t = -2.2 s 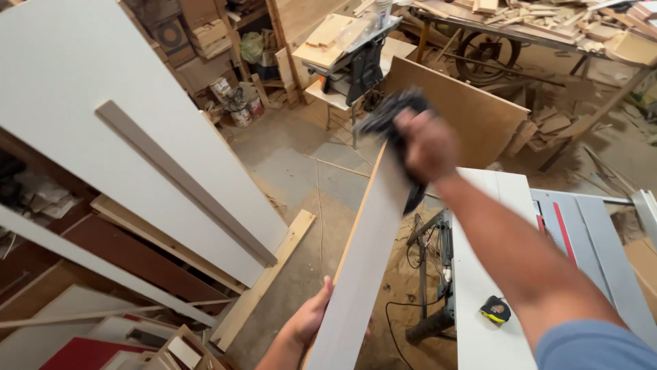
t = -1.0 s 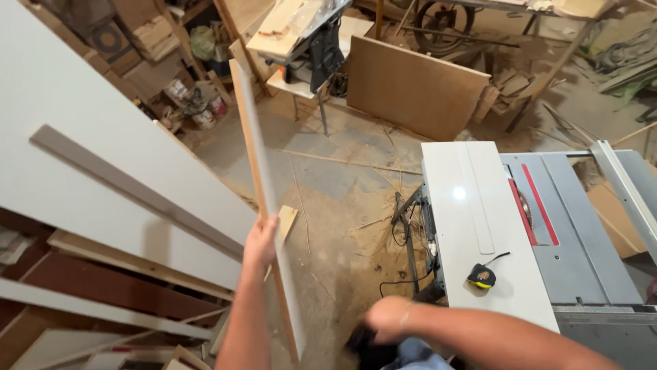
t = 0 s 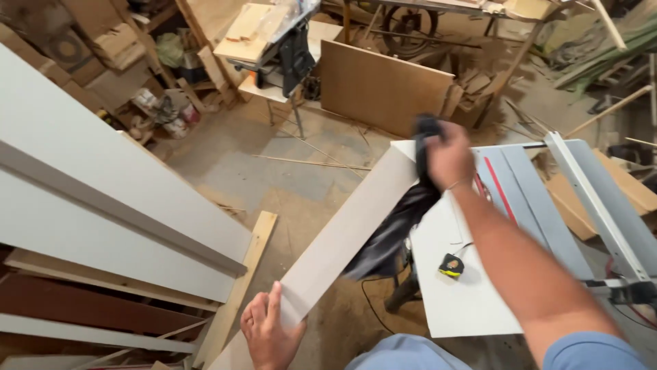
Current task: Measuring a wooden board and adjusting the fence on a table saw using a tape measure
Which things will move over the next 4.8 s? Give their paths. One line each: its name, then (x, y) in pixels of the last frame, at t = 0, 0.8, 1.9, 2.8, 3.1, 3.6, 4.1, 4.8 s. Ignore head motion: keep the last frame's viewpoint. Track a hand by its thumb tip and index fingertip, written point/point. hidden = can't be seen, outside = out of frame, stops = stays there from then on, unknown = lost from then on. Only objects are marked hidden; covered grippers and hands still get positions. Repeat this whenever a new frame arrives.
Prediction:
long narrow whitish wooden board: (308, 277) (274, 187) (243, 230) (391, 185) (427, 176) (434, 176) (419, 181) (551, 193)
dark grey cloth rag: (402, 211) (331, 266) (434, 215) (654, 192) stops
left hand: (301, 317)/(275, 285) (287, 226)/(306, 220) (270, 248)/(264, 242) (373, 163)/(390, 162) (430, 153)/(440, 158) (438, 153)/(453, 162) (425, 144)/(450, 156) (518, 226)/(516, 183)
right hand: (427, 144)/(430, 139) (333, 306)/(320, 294) (431, 210)/(437, 187) (553, 240)/(538, 168) (596, 235)/(586, 155) (603, 232)/(588, 159) (572, 283)/(582, 235) (584, 263)/(603, 211)

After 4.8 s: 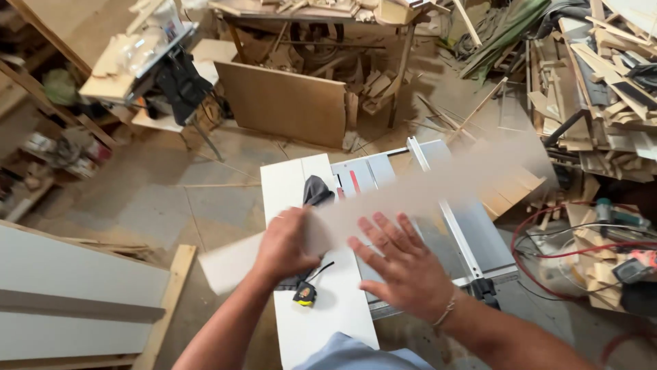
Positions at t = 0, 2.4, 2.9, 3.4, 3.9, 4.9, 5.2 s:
long narrow whitish wooden board: (375, 209) (368, 231) (369, 226) (369, 218) stops
black and yellow tape measure: (304, 295) (304, 295) (307, 295) (342, 320) (378, 327) (331, 307) (337, 302)
left hand: (317, 257)/(310, 213) outside (319, 309)/(304, 293) (345, 326)/(346, 304) (385, 342)/(377, 308) (341, 309)/(339, 311) (345, 302)/(343, 306)
right hand: (358, 292)/(347, 245) (353, 226)/(368, 206) (368, 311)/(370, 299) (359, 324)/(356, 319) (386, 320)/(390, 317) (461, 267)/(464, 271) (438, 273)/(434, 276)

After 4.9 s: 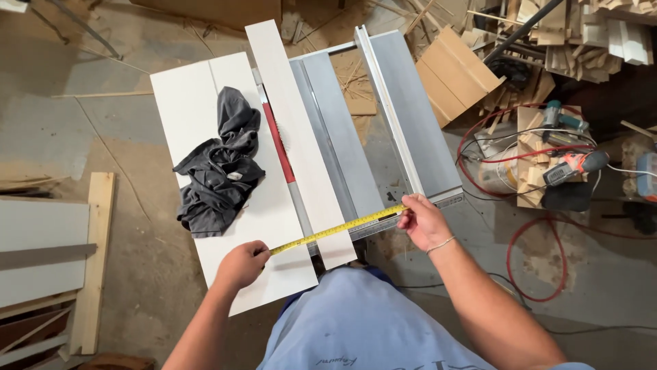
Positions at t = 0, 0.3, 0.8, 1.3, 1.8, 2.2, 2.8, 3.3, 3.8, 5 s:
black and yellow tape measure: (259, 256) (265, 250) (251, 256) (235, 266) (232, 269) (236, 272) (265, 252) (272, 250) (274, 250) (280, 247)
aluminium table saw fence: (390, 113) (390, 113) (390, 113) (392, 104) (398, 105) (405, 101) (412, 108) (412, 110) (414, 110) (423, 115)
left hand: (272, 255)/(271, 254) (275, 246)/(275, 248) (262, 246)/(260, 249) (246, 253)/(247, 253) (241, 257)/(243, 257) (244, 259)/(245, 263) (274, 244)/(273, 245) (279, 241)/(280, 243) (280, 239)/(281, 242) (289, 237)/(288, 238)
right hand: (402, 198)/(405, 202) (378, 204)/(374, 206) (389, 201)/(386, 208) (403, 194)/(414, 191) (418, 183)/(434, 186) (423, 180)/(441, 185) (430, 195)/(446, 185) (433, 194)/(446, 190) (436, 192)/(449, 188) (441, 196)/(456, 192)

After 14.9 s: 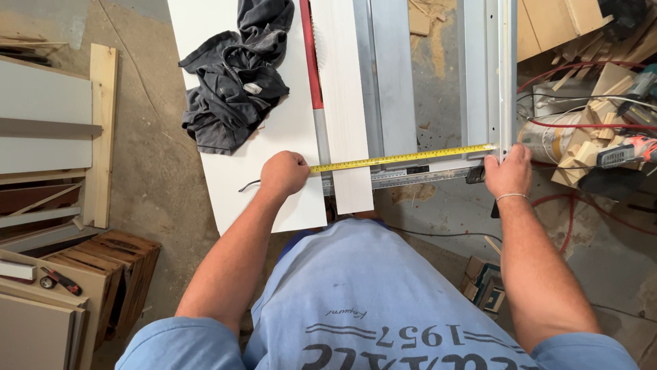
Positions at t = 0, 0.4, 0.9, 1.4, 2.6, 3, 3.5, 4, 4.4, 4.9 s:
aluminium table saw fence: (505, 62) (506, 62) (505, 62) (502, 62) (507, 65) (508, 64) (509, 65) (509, 63) (510, 76) (514, 92)

